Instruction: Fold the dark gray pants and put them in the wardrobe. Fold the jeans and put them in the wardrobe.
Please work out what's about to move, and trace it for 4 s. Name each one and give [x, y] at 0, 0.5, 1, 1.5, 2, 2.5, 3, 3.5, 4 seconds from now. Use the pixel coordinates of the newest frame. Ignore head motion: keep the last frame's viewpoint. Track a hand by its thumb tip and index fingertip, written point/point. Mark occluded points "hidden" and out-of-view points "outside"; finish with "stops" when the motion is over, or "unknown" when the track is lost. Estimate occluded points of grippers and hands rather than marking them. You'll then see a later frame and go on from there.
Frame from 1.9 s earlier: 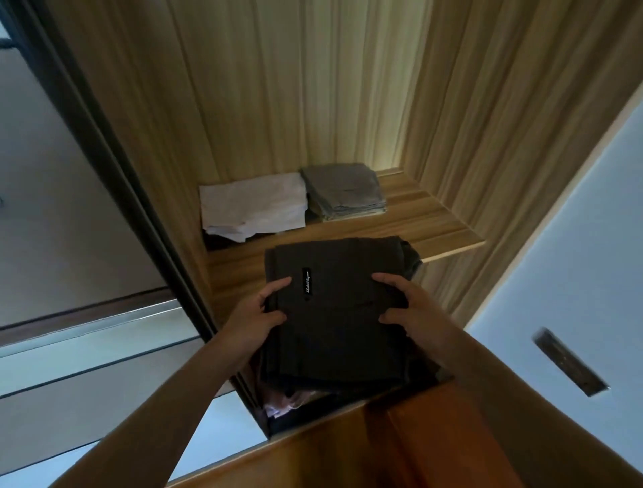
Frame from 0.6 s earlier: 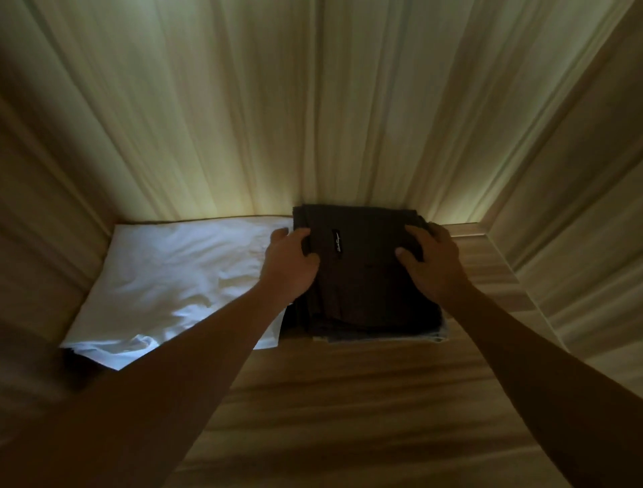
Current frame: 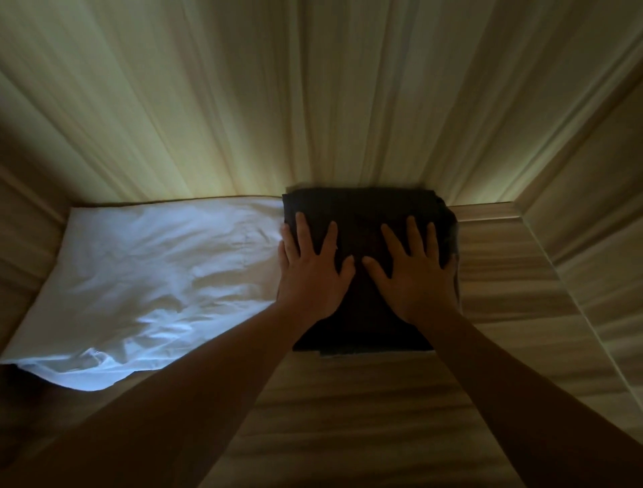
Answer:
left hand: [349, 256]/[330, 221] [305, 326]/[291, 283] outside outside unknown
right hand: [367, 256]/[390, 223] [362, 308]/[367, 280] outside outside unknown

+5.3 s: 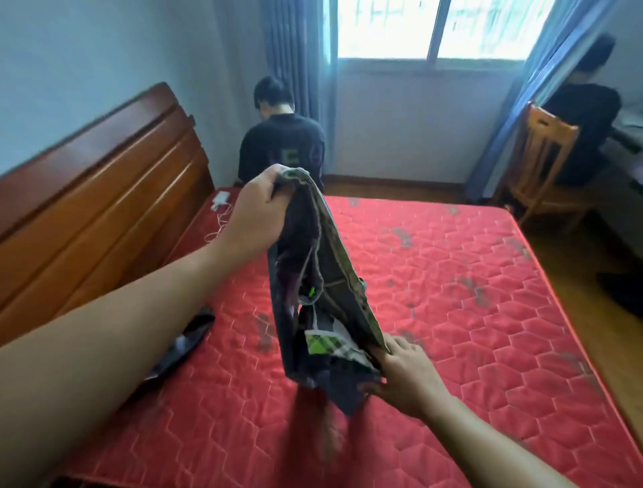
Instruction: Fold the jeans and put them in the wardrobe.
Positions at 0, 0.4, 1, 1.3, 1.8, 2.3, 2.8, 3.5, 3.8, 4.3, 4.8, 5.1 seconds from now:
blue jeans: [321, 302] [304, 270] [373, 265] [389, 272] [393, 315] [363, 324] [366, 340] [386, 324] [383, 319] [427, 309] [526, 289] [507, 269]
left hand: [290, 185]/[301, 182] [192, 145]/[230, 129] [263, 112]/[230, 123] [304, 161]/[295, 170] [434, 238]/[422, 180] [371, 225]/[405, 207] [347, 265]/[341, 248] [347, 225]/[337, 223] [366, 182]/[381, 159] [434, 155]/[466, 110] [529, 168]/[539, 153] [544, 132]/[569, 112]
right hand: [359, 381]/[363, 347] [435, 233]/[422, 226] [512, 108]/[542, 147] [489, 165]/[511, 181] [430, 193]/[417, 194] [440, 234]/[425, 215] [405, 217]/[407, 203] [456, 201]/[468, 155] [508, 199]/[475, 189] [577, 193]/[579, 178] [590, 220]/[608, 141] [571, 274]/[573, 278]

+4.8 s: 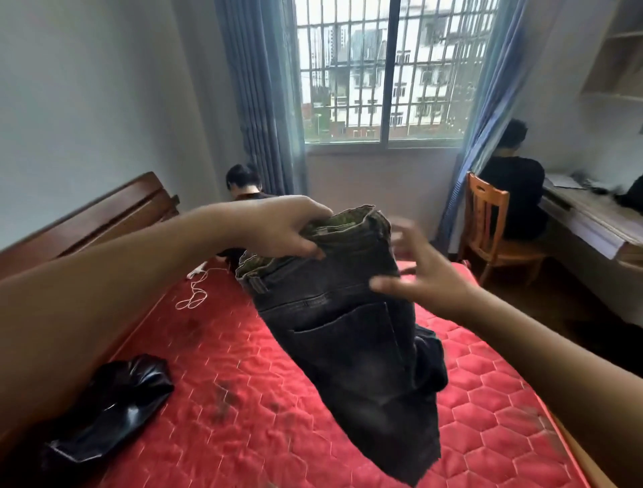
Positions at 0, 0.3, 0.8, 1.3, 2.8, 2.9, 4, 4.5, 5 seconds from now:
blue jeans: [362, 342] [358, 326] [304, 328] [284, 352] [354, 379] [362, 388] [346, 457] [335, 443] [335, 443]
left hand: [320, 253]/[330, 242] [325, 229]/[335, 217] [286, 219]/[294, 208] [218, 232]/[232, 220] [276, 298]/[282, 282] [281, 299]/[281, 282] [314, 375]/[322, 362] [312, 374]/[309, 364] outside
right hand: [370, 288]/[374, 232] [419, 328]/[422, 331] [378, 324]/[361, 326] [364, 337]/[360, 332] [379, 275]/[374, 254] [382, 281]/[380, 257] [366, 370]/[368, 363] [359, 382]/[363, 377] outside

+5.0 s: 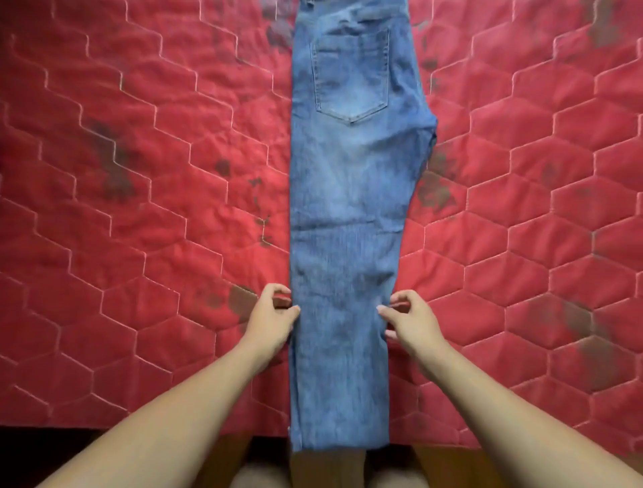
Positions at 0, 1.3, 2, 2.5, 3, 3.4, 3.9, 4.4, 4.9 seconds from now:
blue jeans: [347, 216] [346, 244] [347, 239] [351, 199] [351, 183] [350, 203] [349, 278] [350, 273] [352, 246]
left hand: [295, 315]/[293, 301] [314, 445]/[318, 435] [309, 469]/[295, 417] [244, 224]/[261, 224] [308, 286]/[309, 286] [308, 313]/[314, 306] [307, 394]/[309, 393] [312, 282]/[311, 278] [312, 351]/[316, 348]
right hand: [380, 312]/[386, 308] [365, 440]/[356, 459] [377, 481]/[373, 450] [427, 267]/[411, 237] [366, 292]/[375, 292] [376, 310]/[381, 311] [367, 393]/[383, 399] [366, 293]/[369, 295] [378, 343]/[377, 340]

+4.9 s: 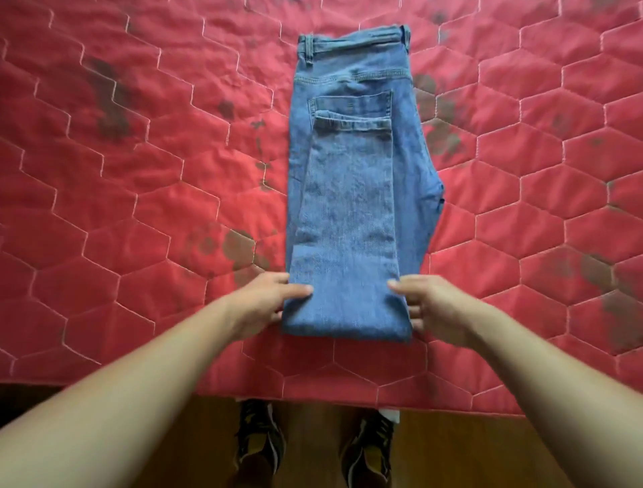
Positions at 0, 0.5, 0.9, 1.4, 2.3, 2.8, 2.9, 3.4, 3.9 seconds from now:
blue jeans: [357, 196] [356, 241] [352, 254] [355, 234] [353, 229] stops
left hand: [311, 295]/[317, 294] [304, 389]/[312, 367] [313, 245]/[310, 241] [312, 102]/[310, 100] [323, 318]/[309, 276] [335, 233]/[322, 194] [334, 218]/[322, 179] [337, 155]/[324, 113] [329, 294]/[328, 252]
right hand: [385, 290]/[382, 290] [381, 377]/[376, 372] [377, 259]/[386, 257] [367, 105]/[371, 104] [355, 312]/[371, 269] [354, 239]/[369, 200] [352, 225]/[367, 186] [346, 152]/[360, 109] [370, 306]/[376, 263]

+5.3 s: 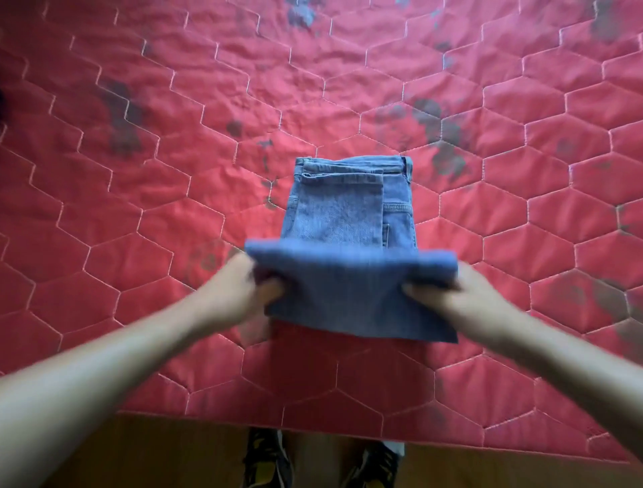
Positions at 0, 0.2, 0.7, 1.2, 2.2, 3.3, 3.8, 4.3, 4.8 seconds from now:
blue jeans: [354, 254] [361, 227] [355, 224] [355, 224] [353, 297] [379, 221] [365, 247] hidden hidden
left hand: [284, 282]/[290, 277] [299, 209]/[305, 200] [344, 214]/[338, 165] [327, 249]/[319, 207] [321, 254]/[316, 235] [351, 220]/[339, 182] [313, 208]/[309, 210] unknown
right hand: [406, 287]/[400, 283] [396, 203]/[387, 195] [360, 213]/[374, 170] [361, 260]/[379, 215] [386, 265]/[398, 233] [388, 217]/[410, 185] [411, 228]/[390, 223] unknown

